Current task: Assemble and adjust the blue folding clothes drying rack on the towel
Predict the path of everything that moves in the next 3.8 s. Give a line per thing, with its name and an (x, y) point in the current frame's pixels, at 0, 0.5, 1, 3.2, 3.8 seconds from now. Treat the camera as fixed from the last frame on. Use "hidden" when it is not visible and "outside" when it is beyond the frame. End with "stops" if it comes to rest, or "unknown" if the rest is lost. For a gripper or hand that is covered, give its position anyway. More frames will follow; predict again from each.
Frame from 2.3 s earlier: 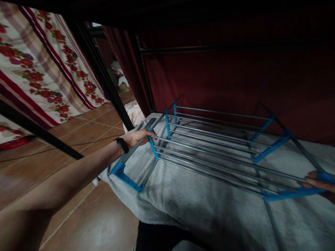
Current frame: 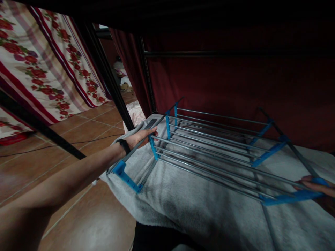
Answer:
metal rack with blue connectors: (208, 156) (209, 154) (208, 155) (205, 151) (201, 147)

